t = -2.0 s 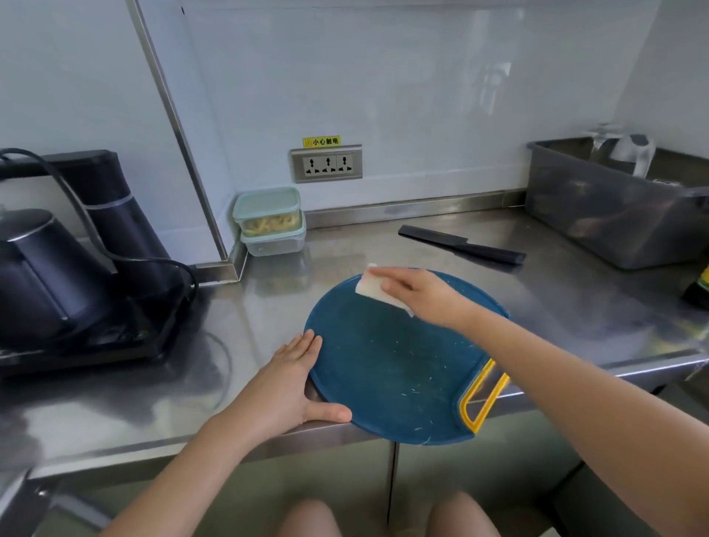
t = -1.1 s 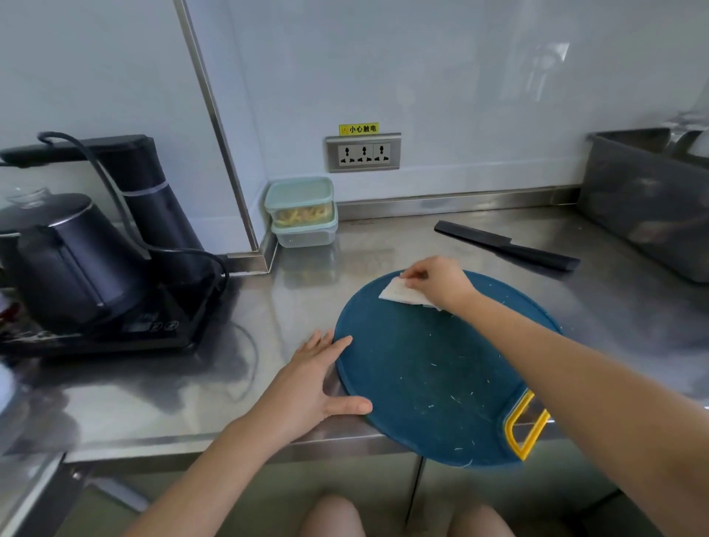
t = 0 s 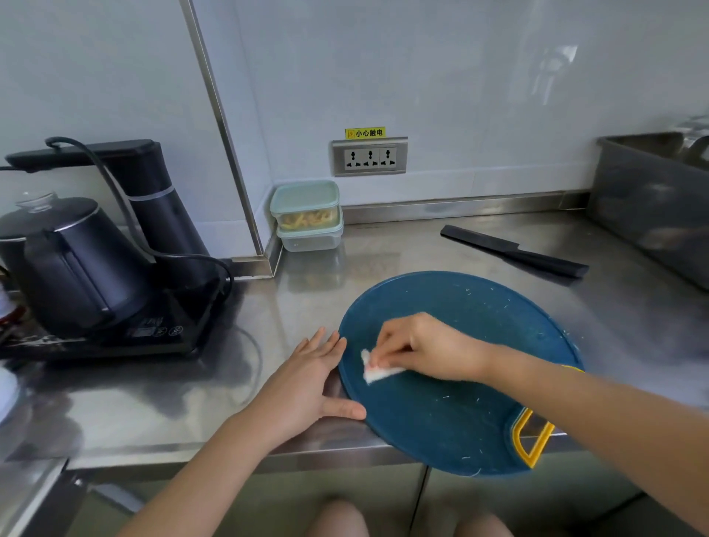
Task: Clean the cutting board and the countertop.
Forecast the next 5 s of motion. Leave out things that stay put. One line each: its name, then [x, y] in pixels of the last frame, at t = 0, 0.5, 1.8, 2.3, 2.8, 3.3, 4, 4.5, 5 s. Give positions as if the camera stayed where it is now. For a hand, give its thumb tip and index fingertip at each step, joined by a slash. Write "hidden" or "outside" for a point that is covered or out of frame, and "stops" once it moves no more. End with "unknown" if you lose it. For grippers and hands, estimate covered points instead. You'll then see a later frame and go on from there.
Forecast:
round blue cutting board with yellow handle: [456, 368] [456, 368] [461, 371] [451, 371] [448, 377] [453, 377] [448, 379] [442, 374] [407, 408]
white paper tissue: [378, 369] [389, 342] [389, 364] [458, 301] [460, 308] [427, 443] [441, 435] [505, 340] [453, 288]
left hand: [371, 416]/[350, 327] [371, 411]/[351, 326] [358, 372]/[351, 325] [350, 369]/[347, 324] [363, 368]/[348, 320] [370, 367]/[360, 322] [371, 376]/[353, 326] [358, 301]/[352, 328] [374, 287]/[342, 299]
right hand: [381, 362]/[369, 364] [387, 337]/[376, 336] [399, 357]/[382, 361] [474, 300]/[459, 302] [470, 303]/[453, 305] [443, 432]/[430, 431] [452, 420]/[435, 426] [511, 341]/[507, 340] [472, 282]/[452, 284]

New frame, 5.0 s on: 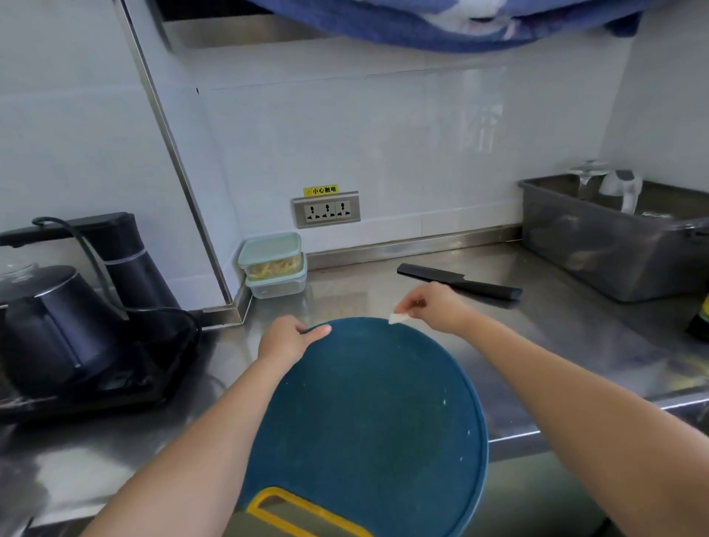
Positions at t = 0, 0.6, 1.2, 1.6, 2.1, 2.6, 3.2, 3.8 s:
round blue cutting board with yellow handle: [366, 434] [373, 388] [369, 386] [367, 383] [369, 387] [369, 393] stops
white paper tissue: [400, 318] [392, 318] [435, 387] [423, 354] [455, 366] [445, 346] outside [442, 355]
left hand: [330, 323]/[301, 336] [383, 360]/[369, 314] [383, 375]/[374, 317] [383, 374]/[373, 316] [388, 378]/[369, 322] [391, 383]/[365, 330] [386, 382]/[359, 332] [389, 383]/[359, 334]
right hand: [415, 311]/[399, 314] [401, 317]/[392, 314] [439, 379]/[430, 379] [437, 351]/[423, 350] [464, 363]/[455, 364] [450, 341]/[437, 337] [449, 516]/[432, 528] [440, 338]/[429, 347]

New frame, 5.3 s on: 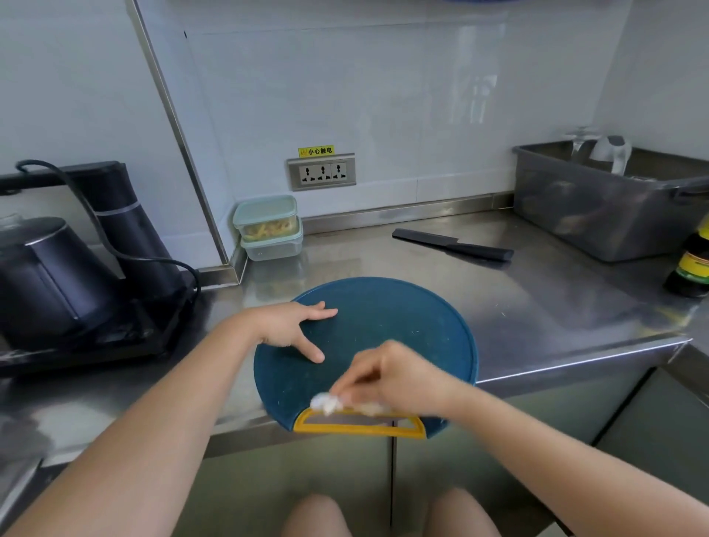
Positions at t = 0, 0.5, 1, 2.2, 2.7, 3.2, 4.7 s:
round blue cutting board with yellow handle: [367, 354] [368, 354] [356, 355] [363, 338] [362, 338] [361, 336] [342, 332]
white paper tissue: [331, 404] [289, 398] [394, 327] [288, 365] [306, 301] [308, 354] [695, 288]
left hand: [325, 361]/[338, 309] [327, 358]/[336, 309] [261, 396]/[283, 325] [266, 374]/[279, 322] [265, 378]/[272, 320] [267, 373]/[271, 318] [490, 337]/[476, 320]
right hand: [331, 399]/[328, 394] [306, 394]/[297, 395] [402, 324]/[400, 329] [299, 363]/[292, 362] [319, 298]/[308, 298] [318, 348]/[307, 348] outside/[683, 283]

